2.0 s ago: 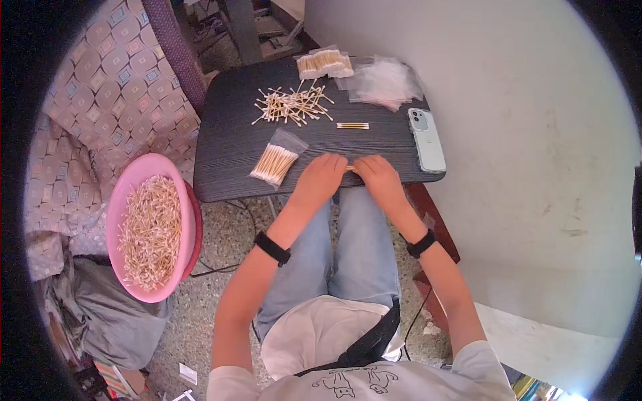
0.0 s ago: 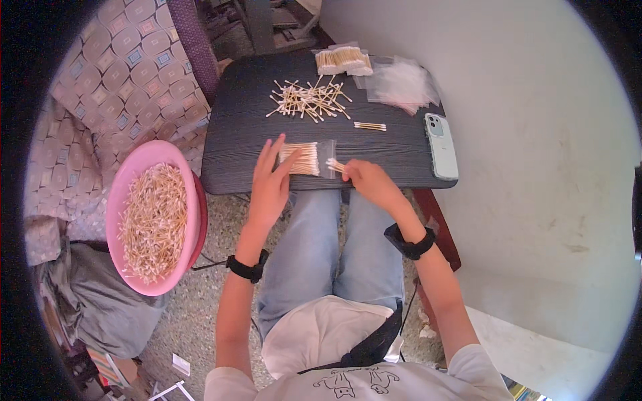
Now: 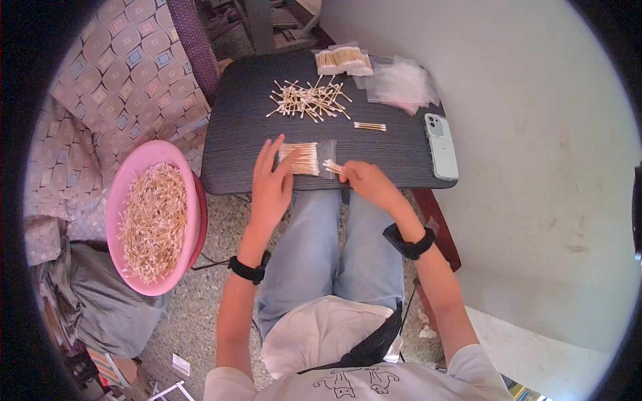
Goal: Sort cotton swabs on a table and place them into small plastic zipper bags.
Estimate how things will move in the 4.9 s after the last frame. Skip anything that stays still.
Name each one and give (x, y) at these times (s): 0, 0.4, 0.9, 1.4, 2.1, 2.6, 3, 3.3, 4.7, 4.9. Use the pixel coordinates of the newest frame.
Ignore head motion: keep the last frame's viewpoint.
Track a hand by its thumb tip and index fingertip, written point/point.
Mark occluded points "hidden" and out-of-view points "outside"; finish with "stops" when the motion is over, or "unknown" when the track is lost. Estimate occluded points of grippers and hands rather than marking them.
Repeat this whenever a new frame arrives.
clear zipper bag of cotton swabs: (305, 158) (306, 160) (306, 160) (305, 159) (309, 162) (307, 163) (308, 162) (310, 163) (323, 160) (322, 162)
small bunch of cotton swabs: (337, 167) (325, 171) (322, 166) (321, 165) (313, 166) hidden hidden hidden hidden hidden
left hand: (291, 172)/(299, 151) (319, 178)/(308, 163) (319, 174)/(308, 150) (313, 170)/(305, 150) (300, 176)/(298, 152) (299, 173)/(299, 155) (300, 172)/(301, 154) (299, 171)/(300, 155) (320, 178)/(306, 144) (334, 173)/(325, 150)
right hand: (348, 170)/(346, 178) (336, 175)/(335, 182) (329, 164)/(334, 177) (331, 166)/(330, 179) (325, 171)/(326, 176) (322, 166)/(326, 165) (319, 165)/(322, 160) (326, 173)/(329, 165) (338, 156)/(336, 146) (337, 154)/(334, 143)

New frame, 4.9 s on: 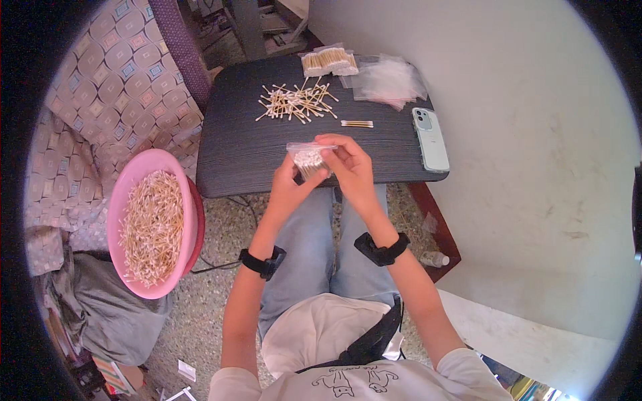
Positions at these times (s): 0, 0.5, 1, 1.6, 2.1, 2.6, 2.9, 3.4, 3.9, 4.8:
clear zipper bag of cotton swabs: (311, 161) (314, 161) (309, 166) (296, 164) (303, 163) (304, 160) (306, 161) (302, 160) stops
small bunch of cotton swabs: (357, 123) (357, 123) (357, 123) (353, 123) (359, 140) (343, 170) (337, 173) (330, 172) (329, 169) (336, 176)
left hand: (323, 171)/(314, 149) (311, 157)/(312, 149) (298, 152)/(306, 149) (291, 138)/(286, 134) (289, 177)/(296, 156) (292, 165)/(286, 143) (294, 167)/(293, 146) (325, 176)/(315, 168) (311, 173)/(308, 171) (316, 179)/(312, 176)
right hand: (324, 152)/(320, 141) (324, 153)/(319, 142) (319, 153)/(315, 156) (361, 134)/(365, 114) (367, 143)/(366, 140) (349, 177)/(346, 178) (343, 177)/(337, 182) (339, 174)/(331, 180) (336, 176)/(334, 182) (343, 182)/(341, 188)

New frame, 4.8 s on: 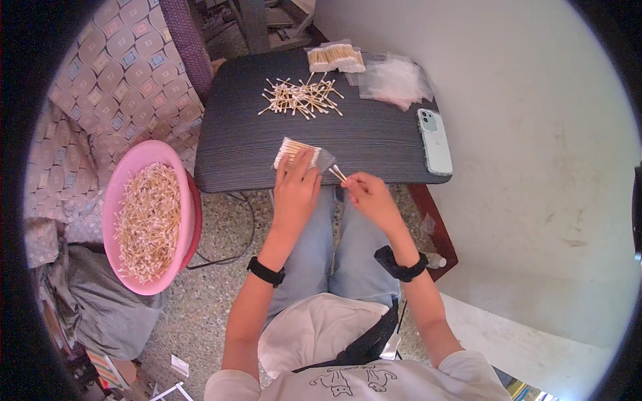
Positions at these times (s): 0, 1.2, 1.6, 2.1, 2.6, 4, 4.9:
small bunch of cotton swabs: (339, 174) (332, 169) (329, 169) (332, 171) (338, 165) (328, 171) (322, 165)
left hand: (318, 177)/(314, 174) (316, 169)/(311, 165) (315, 168)/(309, 166) (315, 172)/(310, 167) (316, 172)/(310, 170) (316, 173)/(316, 164) (299, 174)/(304, 159)
right hand: (345, 181)/(342, 187) (339, 177)/(335, 181) (334, 177)/(332, 179) (337, 180)/(335, 181) (343, 174)/(340, 175) (334, 179)/(333, 180) (334, 168)/(337, 167)

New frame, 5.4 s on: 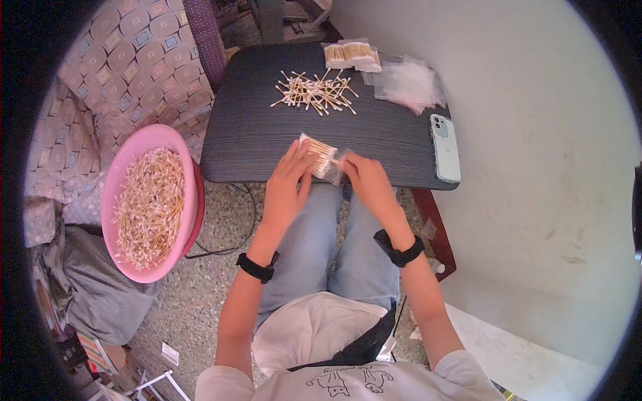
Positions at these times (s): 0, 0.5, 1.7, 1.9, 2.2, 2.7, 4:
left hand: (307, 171)/(314, 154) (306, 175)/(317, 151) (296, 174)/(312, 150) (293, 176)/(312, 152) (293, 178)/(312, 152) (302, 173)/(316, 150) (334, 149)/(333, 146)
right hand: (344, 161)/(348, 164) (340, 162)/(342, 161) (333, 158)/(331, 146) (327, 159)/(327, 146) (332, 154)/(328, 146) (329, 158)/(327, 148) (342, 145)/(333, 145)

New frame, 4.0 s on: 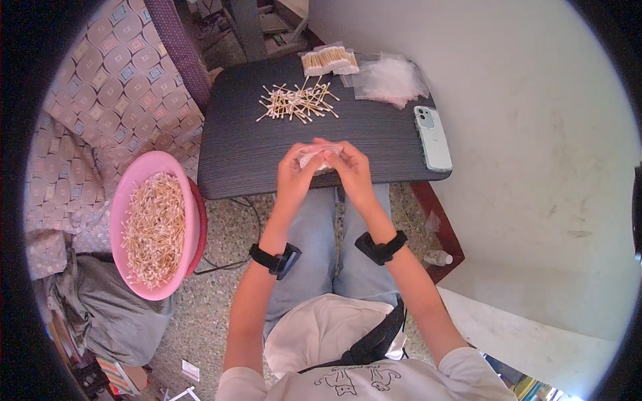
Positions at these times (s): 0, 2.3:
left hand: (321, 154)/(320, 151) (311, 140)/(320, 148)

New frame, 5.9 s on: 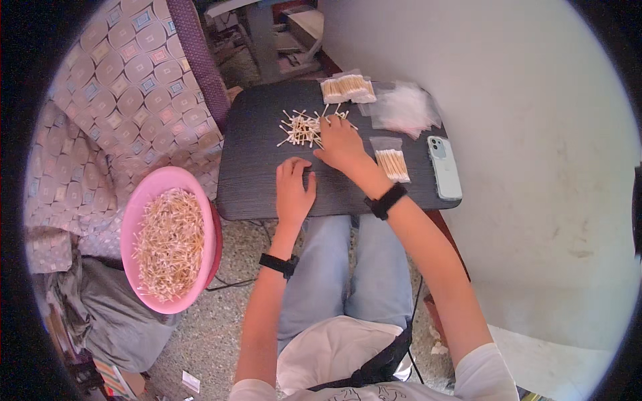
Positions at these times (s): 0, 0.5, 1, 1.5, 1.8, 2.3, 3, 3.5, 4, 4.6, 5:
handful of cotton swabs: hidden hidden (329, 107) (318, 148) (317, 182) (321, 181) (318, 185) (319, 185) (318, 184) (322, 183) (326, 183)
left hand: (311, 175)/(308, 165) (316, 175)/(311, 164) (316, 175)/(309, 165) (311, 165)/(289, 148) (324, 178)/(309, 152) (328, 188)/(317, 160) (320, 197)/(302, 174) (308, 199)/(301, 183) (307, 189)/(306, 167) (315, 192)/(313, 169) (325, 193)/(323, 170)
right hand: (314, 154)/(322, 120) (322, 133)/(328, 124) (341, 114)/(338, 104) (341, 152)/(331, 141) (327, 185)/(321, 168) (338, 184)/(328, 168) (339, 184)/(333, 175) (337, 183)/(332, 174) stops

